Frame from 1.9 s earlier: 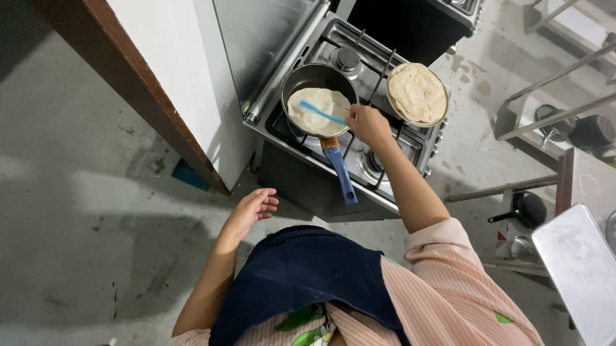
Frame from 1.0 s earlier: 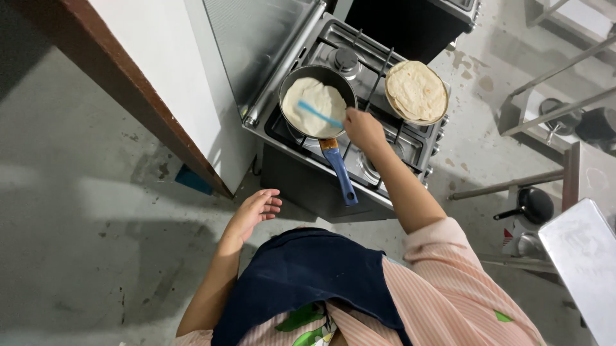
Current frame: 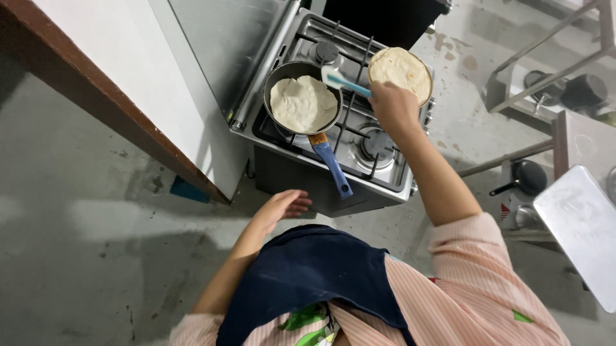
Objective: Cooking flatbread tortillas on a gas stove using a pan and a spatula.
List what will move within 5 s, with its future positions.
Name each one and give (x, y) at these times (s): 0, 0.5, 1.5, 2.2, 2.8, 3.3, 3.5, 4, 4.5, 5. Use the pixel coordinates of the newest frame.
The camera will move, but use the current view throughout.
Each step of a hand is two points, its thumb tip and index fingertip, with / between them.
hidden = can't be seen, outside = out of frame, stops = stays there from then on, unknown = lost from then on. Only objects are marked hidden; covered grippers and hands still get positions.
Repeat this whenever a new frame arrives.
blue silicone spatula: (354, 87) (359, 104) (377, 67) (345, 106) (407, 87) (427, 103) (433, 106) (435, 108) (428, 84) (402, 80)
black frying pan with blue handle: (303, 101) (303, 101) (278, 88) (236, 110) (282, 70) (333, 10) (323, 8) (324, 6) (316, 23) (316, 23)
single flatbread tortilla: (303, 104) (303, 104) (328, 41) (301, 88) (271, 86) stops
left hand: (295, 190)/(306, 193) (328, 175)/(337, 181) (284, 178)/(279, 185) (242, 222)/(241, 231) (264, 179)/(259, 191) (336, 95)/(333, 98) (338, 87)/(336, 91) (341, 75)/(338, 84) (324, 204)/(325, 206) (307, 194)/(309, 192)
right hand: (371, 97)/(377, 93) (381, 102)/(385, 97) (393, 78)/(397, 79) (362, 117)/(371, 112) (427, 118)/(432, 120) (438, 140)/(442, 141) (444, 141)/(447, 143) (447, 143)/(450, 145) (443, 122)/(443, 126) (422, 119)/(421, 122)

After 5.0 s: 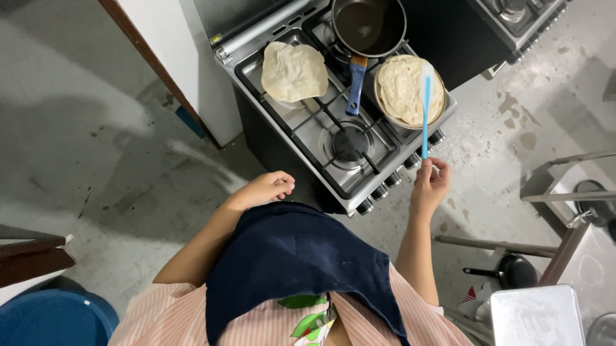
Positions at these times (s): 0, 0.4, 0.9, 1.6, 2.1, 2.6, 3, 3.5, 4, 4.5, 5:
blue silicone spatula: (425, 115) (441, 125) (441, 125) (421, 112) (295, 78) (255, 83) (262, 96) (315, 115) (361, 123) (348, 152) (356, 138)
single flatbread tortilla: (294, 72) (294, 72) (294, 72) (294, 72) (294, 72) (294, 72) (294, 72) (294, 72) (294, 72) (294, 72) (317, 80)
left hand: (290, 186)/(293, 184) (293, 185)/(297, 185) (293, 186)/(298, 185) (306, 180)/(312, 181) (317, 131)/(322, 132) (278, 129)/(284, 134) (283, 136)/(288, 141) (320, 160)/(326, 161) (315, 177)/(317, 162) (254, 167)/(261, 168) (246, 164)/(254, 167)
right hand: (428, 160)/(426, 163) (438, 169)/(437, 172) (437, 169)/(436, 173) (423, 160)/(418, 159) (347, 134)/(349, 130) (419, 157)/(409, 161) (419, 169)/(428, 160) (383, 171)/(377, 167) (340, 176)/(338, 171) (359, 185)/(366, 180) (354, 174)/(361, 169)

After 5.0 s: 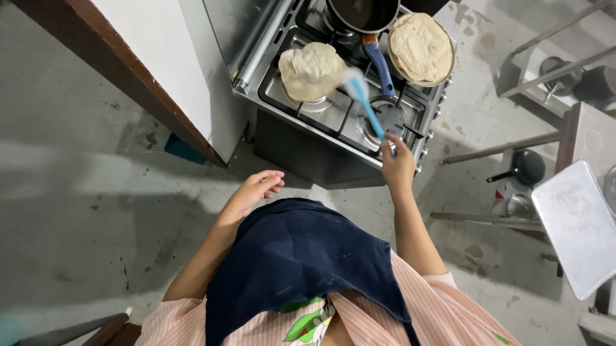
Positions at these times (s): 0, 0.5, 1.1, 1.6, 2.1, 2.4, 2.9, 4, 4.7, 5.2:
blue silicone spatula: (369, 111) (373, 139) (357, 112) (351, 112) (357, 115) (371, 113) (368, 88) (350, 85) (350, 78) (311, 105)
single flatbread tortilla: (312, 71) (320, 76) (315, 66) (318, 55) (319, 56) (330, 51) (330, 51) (331, 35) (368, 3) (368, 3)
left hand: (276, 178)/(283, 178) (278, 176)/(285, 175) (310, 89)/(310, 84) (311, 93)/(316, 86) (316, 97)/(320, 89) (303, 90)/(314, 84) (275, 123)/(285, 121) (270, 127)/(277, 126) (270, 128)/(277, 127) (263, 129)/(271, 127)
right hand: (381, 145)/(384, 137) (394, 162)/(396, 155) (377, 138)/(378, 131) (374, 134)/(373, 127) (377, 139)/(376, 131) (391, 144)/(392, 135) (383, 113)/(385, 102) (365, 105)/(364, 101) (364, 108)/(366, 98) (326, 132)/(325, 118)

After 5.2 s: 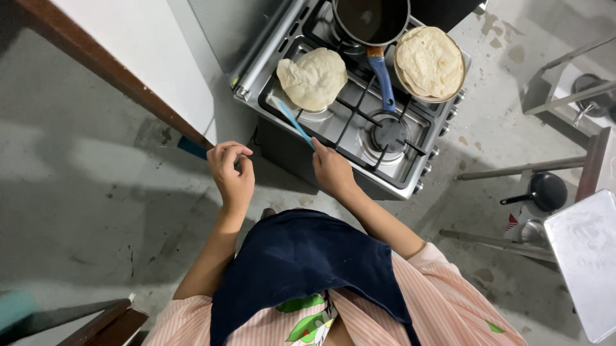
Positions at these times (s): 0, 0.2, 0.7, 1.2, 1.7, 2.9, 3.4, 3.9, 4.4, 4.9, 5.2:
blue silicone spatula: (298, 127) (306, 118) (332, 145) (366, 130) (433, 124) (450, 111) (440, 109) (437, 110) (350, 126) (344, 103) (344, 102)
single flatbread tortilla: (312, 79) (312, 79) (312, 79) (337, 80) (309, 135) (309, 135) (309, 135) (309, 135) (309, 135) (309, 135) (325, 108)
left hand: (243, 156)/(249, 155) (243, 157)/(249, 155) (242, 158)/(249, 157) (248, 155)/(256, 155) (254, 160)/(261, 158) (278, 229)/(274, 226) (262, 253)/(261, 254) (266, 240)/(264, 240) (267, 237)/(264, 239) (265, 243)/(262, 245) (260, 242)/(258, 245)
right hand: (313, 155)/(313, 139) (320, 158)/(320, 140) (356, 184)/(354, 165) (382, 168)/(385, 154) (428, 172)/(436, 159) (456, 160)/(463, 154) (447, 158)/(454, 150) (445, 158)/(452, 152) (376, 163)/(374, 151) (356, 124)/(354, 110) (355, 122)/(353, 110)

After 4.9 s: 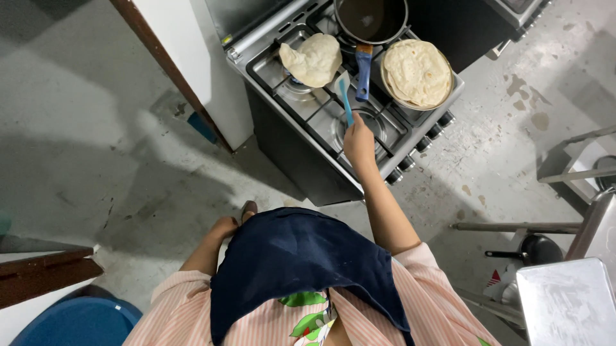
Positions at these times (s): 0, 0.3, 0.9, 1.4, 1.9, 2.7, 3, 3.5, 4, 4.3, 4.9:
blue silicone spatula: (346, 102) (347, 100) (366, 151) (363, 159) (366, 109) (348, 73) (349, 75) (350, 75) (377, 55) (358, 93) (347, 100)
single flatbread tortilla: (312, 61) (319, 62) (325, 54) (325, 54) (325, 54) (327, 35) (329, 34) (337, 34) (369, 3) (320, 29) (320, 29)
left hand: (240, 226)/(236, 229) (234, 225)/(232, 228) (234, 211)/(233, 212) (235, 212)/(234, 213) (239, 212)/(237, 214) (266, 114)/(268, 117) (292, 59)/(292, 57) (335, 52)/(339, 53) (346, 29)/(356, 19) (278, 95)/(277, 88) (293, 77)/(294, 70)
right hand: (352, 124)/(354, 111) (352, 122)/(354, 111) (382, 173)/(381, 157) (390, 182)/(380, 172) (375, 137)/(378, 124) (353, 97)/(357, 86) (352, 97)/(357, 87) (357, 101)/(358, 92) (379, 94)/(387, 76) (364, 123)/(368, 110) (358, 129)/(356, 120)

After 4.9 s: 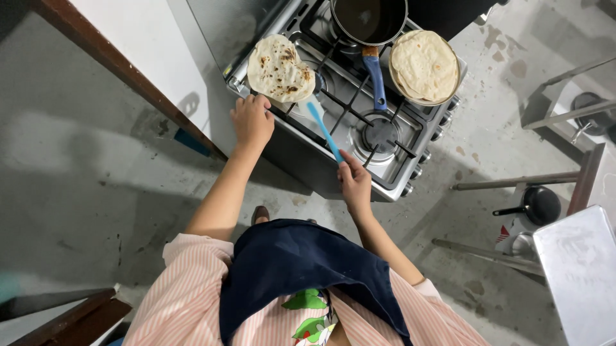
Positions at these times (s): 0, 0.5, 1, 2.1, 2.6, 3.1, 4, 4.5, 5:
blue silicone spatula: (326, 133) (333, 128) (326, 133) (341, 123) (371, 148) (361, 155) (359, 156) (359, 157) (296, 142)
single flatbread tortilla: (280, 69) (290, 69) (307, 75) (313, 63) (308, 94) stops
left hand: (267, 112)/(266, 106) (287, 106)/(284, 97) (314, 95)/(310, 96) (316, 99)/(325, 91) (238, 166)/(245, 164) (237, 170)/(245, 168) (241, 172)/(250, 170) stops
right hand: (342, 163)/(339, 152) (351, 163)/(348, 152) (342, 165)/(340, 155) (353, 155)/(350, 147) (389, 190)/(385, 183) (381, 189)/(376, 182) (380, 190)/(375, 182) (380, 191)/(375, 183) (317, 175)/(316, 158)

